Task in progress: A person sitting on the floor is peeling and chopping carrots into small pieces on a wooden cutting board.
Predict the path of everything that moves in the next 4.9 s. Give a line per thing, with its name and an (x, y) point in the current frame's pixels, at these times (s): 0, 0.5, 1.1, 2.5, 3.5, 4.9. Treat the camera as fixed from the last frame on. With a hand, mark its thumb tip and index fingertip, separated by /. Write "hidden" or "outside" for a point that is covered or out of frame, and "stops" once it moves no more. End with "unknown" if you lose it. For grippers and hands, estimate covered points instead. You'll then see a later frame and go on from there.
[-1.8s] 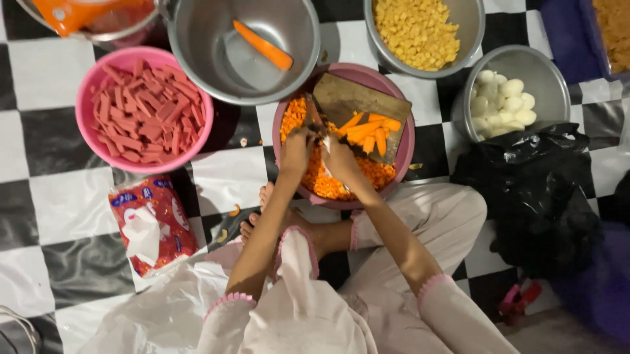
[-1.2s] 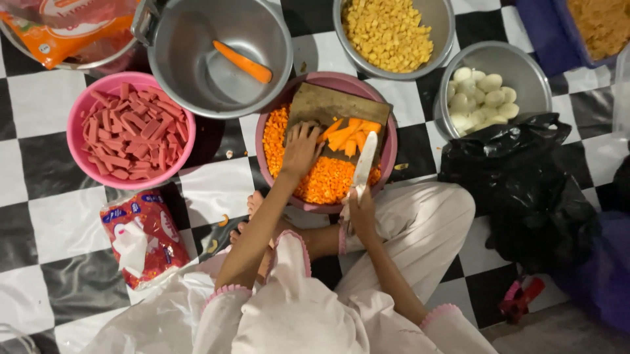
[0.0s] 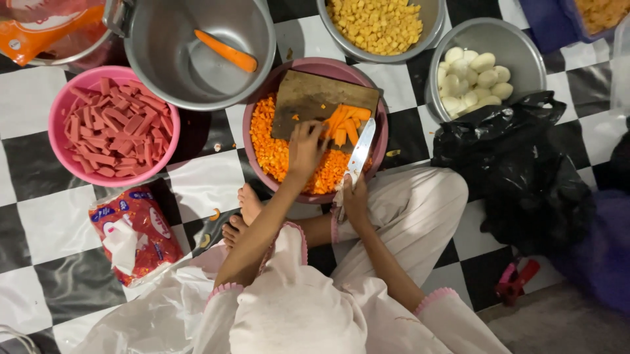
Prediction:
kitchen knife: (357, 159) (358, 158) (331, 143) (329, 119) (324, 126) (322, 131)
bunch of tapered carrot strips: (335, 123) (336, 123) (305, 123) (307, 123) stops
left hand: (329, 137)/(322, 131) (330, 134)/(323, 121) (304, 133)/(290, 128) (306, 134)/(301, 128) (302, 131)/(295, 117) (309, 126)/(304, 126)
right hand: (347, 178)/(350, 170) (347, 178)/(350, 169) (327, 165)/(338, 154) (320, 131)/(323, 130) (322, 143)/(329, 137) (326, 161)/(332, 143)

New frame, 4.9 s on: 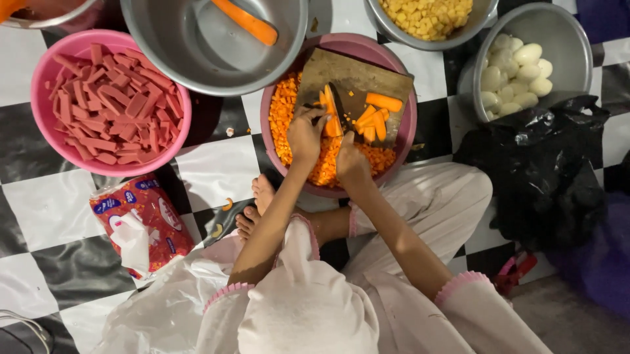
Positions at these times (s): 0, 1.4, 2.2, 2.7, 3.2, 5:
kitchen knife: (341, 118) (337, 114) (334, 118) (334, 115) (332, 117) (388, 144)
bunch of tapered carrot strips: (330, 112) (329, 110) (329, 113) (327, 116) (330, 116) (337, 128)
left hand: (331, 115)/(325, 114) (327, 114)/(324, 113) (323, 117)/(322, 117) (322, 117)/(320, 118) (322, 120)/(323, 119) (331, 121)/(343, 112)
right hand: (343, 151)/(350, 131) (338, 151)/(350, 133) (337, 148)/(347, 135) (339, 148)/(348, 129) (335, 152)/(345, 134) (378, 166)/(390, 151)

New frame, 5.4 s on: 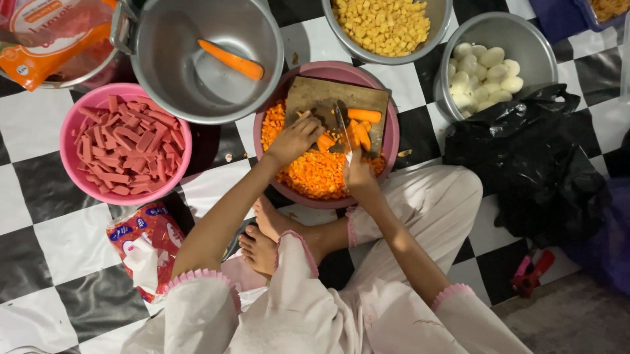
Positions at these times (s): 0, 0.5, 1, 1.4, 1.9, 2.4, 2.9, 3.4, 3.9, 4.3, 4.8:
kitchen knife: (345, 140) (343, 133) (344, 126) (340, 129) (339, 123) (332, 119) (329, 122) (325, 121) (324, 126) (325, 128) (321, 119)
bunch of tapered carrot strips: (324, 141) (322, 144) (326, 136) (328, 132) (330, 129) (326, 126) (324, 129) (321, 130) (321, 133) stops
left hand: (317, 135)/(325, 125) (319, 142)/(318, 134) (313, 138)/(320, 130) (315, 143)/(321, 125) (316, 136)/(324, 129) (316, 136)/(321, 132) (315, 137)/(318, 137) (317, 136)/(317, 139) (318, 134)/(319, 136) (313, 140)/(317, 139) (313, 139)/(316, 140)
right hand: (346, 165)/(355, 152) (344, 158)/(355, 145) (344, 154)/(354, 143) (342, 158)/(349, 145) (341, 156)/(348, 138) (338, 157)/(345, 141) (335, 155)/(341, 141) stops

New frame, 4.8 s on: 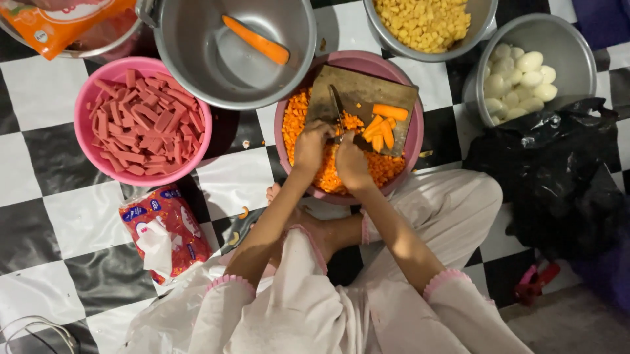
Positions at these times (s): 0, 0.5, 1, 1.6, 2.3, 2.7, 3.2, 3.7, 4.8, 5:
kitchen knife: (340, 116) (338, 122) (336, 128) (336, 134) (332, 127) (332, 124) (325, 122) (326, 133) stops
bunch of tapered carrot strips: (334, 130) (332, 130) (330, 135) (329, 137) (327, 135) (326, 136) (320, 134) (319, 138) stops
left hand: (330, 138)/(333, 139) (330, 135)/(331, 136) (330, 138)/(330, 138) (328, 141)/(327, 141) (327, 137)/(325, 139) (319, 148)/(325, 141) (318, 142)/(320, 143) (322, 140)/(317, 144) stops
right hand: (347, 153)/(355, 138) (346, 158)/(352, 144) (347, 159)/(353, 145) (344, 168)/(352, 152) (343, 162)/(349, 147) (344, 156)/(350, 140) (338, 162)/(344, 146) stops

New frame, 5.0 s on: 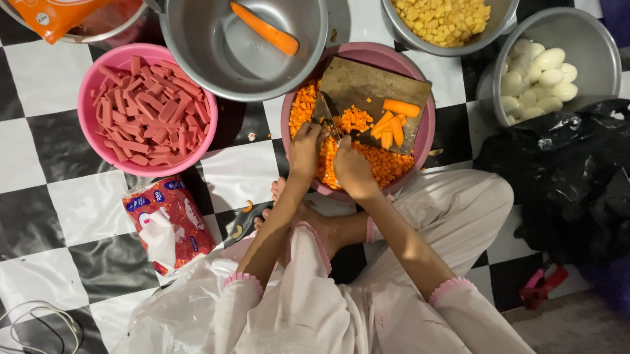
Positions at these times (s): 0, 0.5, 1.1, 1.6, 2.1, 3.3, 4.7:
kitchen knife: (332, 120) (331, 116) (331, 117) (327, 113) (348, 128) (391, 158) (390, 156)
left hand: (327, 135)/(321, 135) (322, 133)/(320, 131) (320, 132)/(321, 130) (315, 131)/(319, 131) (319, 129)/(319, 126) (367, 131)/(374, 118) (375, 78)/(368, 76)
right hand: (345, 155)/(350, 141) (343, 147)/(351, 133) (342, 153)/(347, 135) (336, 157)/(341, 136) (348, 157)/(360, 142) (378, 177)/(396, 166) (380, 177)/(385, 166)

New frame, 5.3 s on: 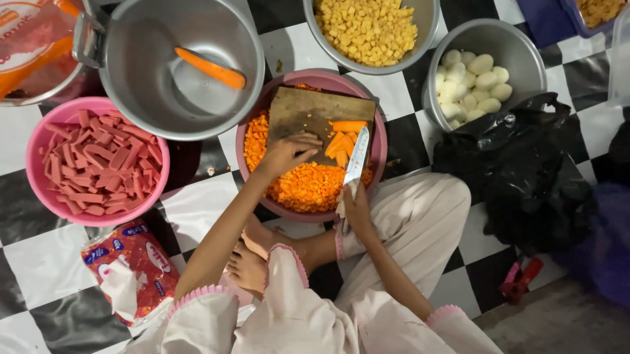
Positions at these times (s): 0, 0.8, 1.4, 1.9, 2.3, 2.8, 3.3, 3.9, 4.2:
kitchen knife: (355, 165) (363, 169) (362, 169) (331, 143) (322, 156) (324, 145) (322, 144) (336, 143) (331, 146)
bunch of thick carrot slices: (341, 147) (344, 144) (336, 140) (302, 145) (303, 148) (311, 145) stops
left hand: (318, 149)/(321, 148) (350, 152)/(329, 133) (340, 147)/(332, 134) (299, 147)/(287, 137) (297, 143)/(295, 127) (310, 146)/(302, 133) (312, 138)/(300, 134) (307, 139)/(307, 134) (309, 150)/(309, 146)
right hand: (347, 188)/(354, 174) (350, 188)/(365, 175) (349, 191)/(363, 176) (331, 172)/(337, 156) (324, 184)/(332, 172) (329, 174)/(333, 162) (327, 175)/(331, 162) (337, 170)/(343, 155) (332, 173)/(338, 160)

